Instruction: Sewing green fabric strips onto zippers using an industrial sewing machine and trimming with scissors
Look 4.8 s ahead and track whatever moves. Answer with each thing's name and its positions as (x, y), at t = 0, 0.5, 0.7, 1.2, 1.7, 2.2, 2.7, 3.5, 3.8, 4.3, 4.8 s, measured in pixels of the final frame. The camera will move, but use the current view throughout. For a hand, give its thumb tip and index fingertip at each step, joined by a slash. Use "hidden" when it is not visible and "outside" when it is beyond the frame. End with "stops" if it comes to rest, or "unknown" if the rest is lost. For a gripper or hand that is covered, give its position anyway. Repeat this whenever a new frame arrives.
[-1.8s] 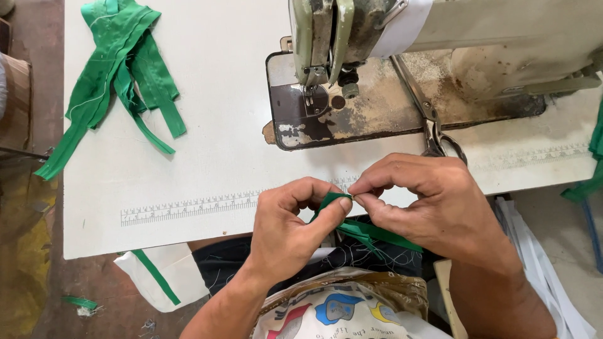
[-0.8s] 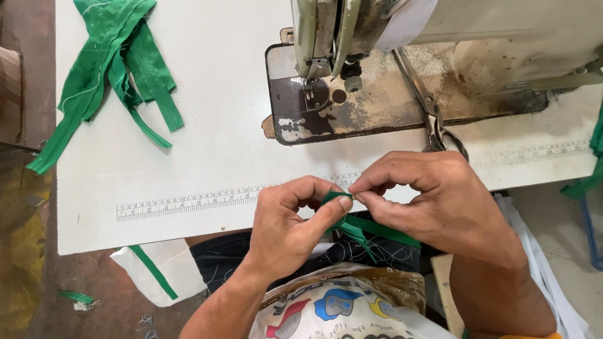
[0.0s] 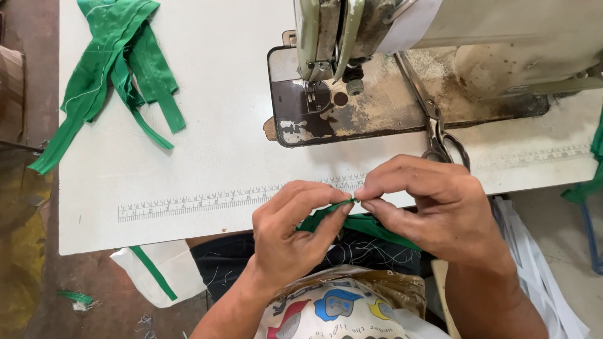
long green zipper tape: (354, 220) (361, 222) (362, 223) (355, 224) (361, 223) (361, 224) (356, 234) (346, 238) (345, 240) (346, 235) (351, 230)
metal zipper slider: (355, 200) (360, 212) (361, 213) (364, 207) (365, 209) (364, 211) (365, 215) (358, 210) stops
left hand: (347, 202)/(344, 196) (336, 207)/(350, 207) (345, 214)/(352, 209) (352, 209)/(347, 206) (344, 209)/(349, 206) (350, 213)/(346, 210) (353, 218)/(350, 217) (350, 217)/(347, 219) (350, 216)/(344, 218) (345, 213)/(339, 214) (349, 218)/(342, 209)
right hand: (363, 203)/(359, 193) (368, 213)/(370, 206) (366, 212)/(371, 210) (366, 209)/(404, 172) (368, 213)/(412, 165) (369, 217)/(408, 156) (367, 219)/(404, 157) (361, 219)/(355, 162) (358, 214)/(350, 157) (356, 215)/(359, 149) (357, 217)/(386, 160)

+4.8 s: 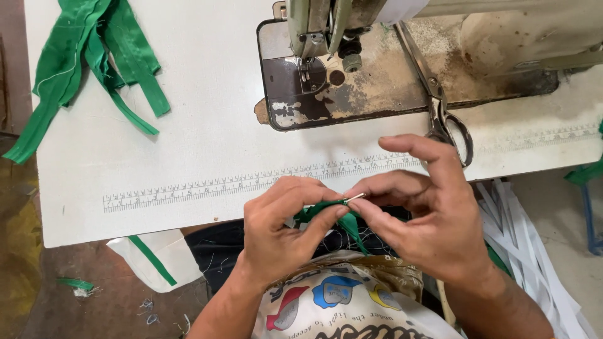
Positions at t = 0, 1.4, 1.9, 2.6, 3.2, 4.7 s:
long green zipper tape: (347, 220) (355, 224) (334, 208) (340, 210) (337, 212) (342, 229)
metal zipper slider: (352, 199) (342, 236) (344, 230) (348, 231) (351, 232) (355, 249)
left hand: (345, 208)/(337, 199) (320, 222)/(330, 223) (311, 216)/(326, 221) (314, 218)/(329, 223) (318, 223)/(333, 225) (337, 233)/(338, 243)
right hand: (353, 206)/(385, 144) (349, 225)/(342, 219) (351, 221)/(367, 203) (356, 220)/(385, 205) (359, 226)/(386, 193) (365, 240)/(391, 210)

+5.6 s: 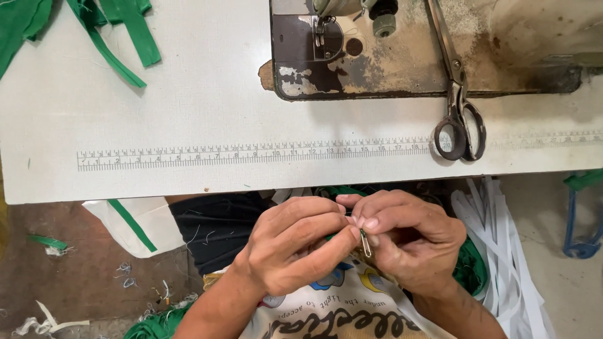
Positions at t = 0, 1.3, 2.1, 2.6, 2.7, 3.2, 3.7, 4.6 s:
long green zipper tape: (347, 196) (351, 209) (343, 211) (338, 209) (342, 202) (339, 200) (342, 191) (301, 156)
metal zipper slider: (365, 242) (366, 241) (359, 243) (351, 231) (349, 228) (343, 222) hidden hidden
left hand: (359, 228)/(355, 232) (357, 229)/(365, 223) (344, 233)/(351, 227) (334, 225)/(340, 221) (336, 224)/(331, 218) (345, 229)/(337, 217) (322, 194)/(327, 190) (296, 117)/(296, 128)
right hand: (363, 227)/(367, 228) (376, 231)/(425, 229) (363, 231)/(356, 221) (355, 219)/(346, 215) (363, 210)/(362, 181) (348, 219)/(349, 228) (326, 209)/(328, 210) (304, 143)/(310, 163)

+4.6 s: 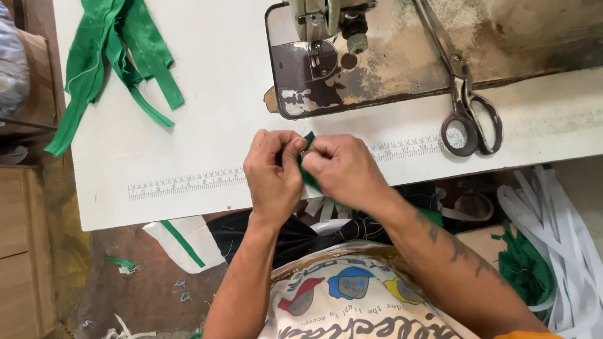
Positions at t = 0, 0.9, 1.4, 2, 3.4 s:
long green zipper tape: (308, 169) (334, 177) (318, 185) (330, 193) (314, 195)
metal zipper slider: hidden (317, 147) (316, 164) (309, 161) hidden
left hand: (298, 135)/(300, 145) (301, 134)/(293, 115) (307, 157)/(309, 157) (302, 165)/(309, 155) (242, 115)/(249, 126)
right hand: (310, 157)/(317, 175) (323, 142)/(328, 141) (318, 160)/(317, 156) (310, 173)/(313, 188) (278, 134)/(309, 166)

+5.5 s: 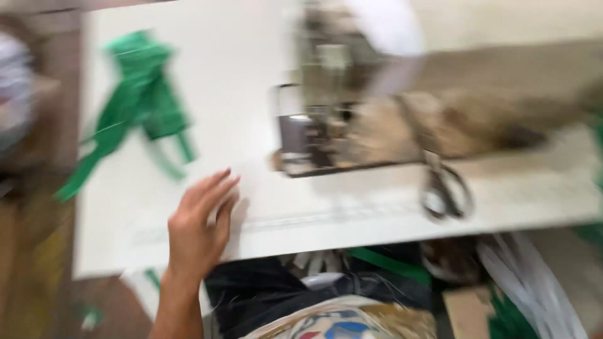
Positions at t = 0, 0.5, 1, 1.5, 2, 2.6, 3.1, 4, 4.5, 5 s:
long green zipper tape: (386, 264) (386, 264) (362, 255) (323, 300) (284, 299) (336, 274) (339, 237) (309, 254) (189, 207) (190, 210)
zipper with green fabric strips sewn on: (113, 122) (113, 122) (93, 131) (74, 139) (56, 147) (265, 174) (217, 213) (169, 222) stops
left hand: (227, 196)/(232, 178) (71, 175)/(107, 152) (143, 244)/(150, 217) (272, 322)/(278, 319) outside (225, 211)/(222, 194) (219, 290)/(191, 237) (277, 263)/(278, 238) (257, 216)/(253, 186) (249, 204)/(251, 187)
right hand: (549, 76)/(552, 76) (411, 177)/(404, 172) (383, 261)/(383, 245) (368, 306)/(345, 275) (331, 289)/(319, 262) (343, 291)/(332, 256) (324, 234)/(321, 184) (339, 251)/(322, 230) (307, 211)/(304, 210) (455, 244)/(455, 228)

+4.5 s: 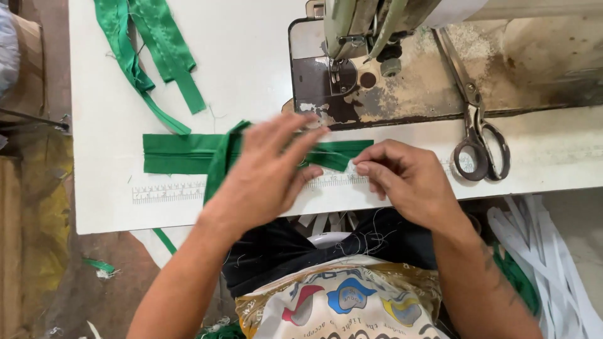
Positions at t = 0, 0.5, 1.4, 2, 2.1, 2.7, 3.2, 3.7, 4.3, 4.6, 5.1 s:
long green zipper tape: (240, 141) (241, 145) (332, 149) (332, 109) (336, 109) (343, 107) (340, 92) (343, 87) (345, 84) stops
zipper with green fabric strips sewn on: (221, 153) (221, 153) (239, 152) (223, 129) (225, 128) (226, 126) (215, 115) (218, 104) (216, 102) stops
left hand: (312, 163)/(315, 128) (302, 149)/(308, 131) (323, 149)/(339, 144) (311, 119)/(328, 106) (318, 118)/(331, 106) (321, 116)/(337, 106) (310, 107)/(330, 94) (313, 92)/(329, 86) (310, 96)/(331, 87) stops
right hand: (365, 168)/(361, 166) (527, 233)/(531, 216) (403, 166)/(360, 142) (394, 119)/(349, 100) (391, 117)/(349, 99) (387, 111)/(355, 96) (386, 119)/(343, 95) (376, 109)/(376, 94) (398, 57)/(384, 46) (422, 84)/(431, 69) (585, 111)/(596, 81)

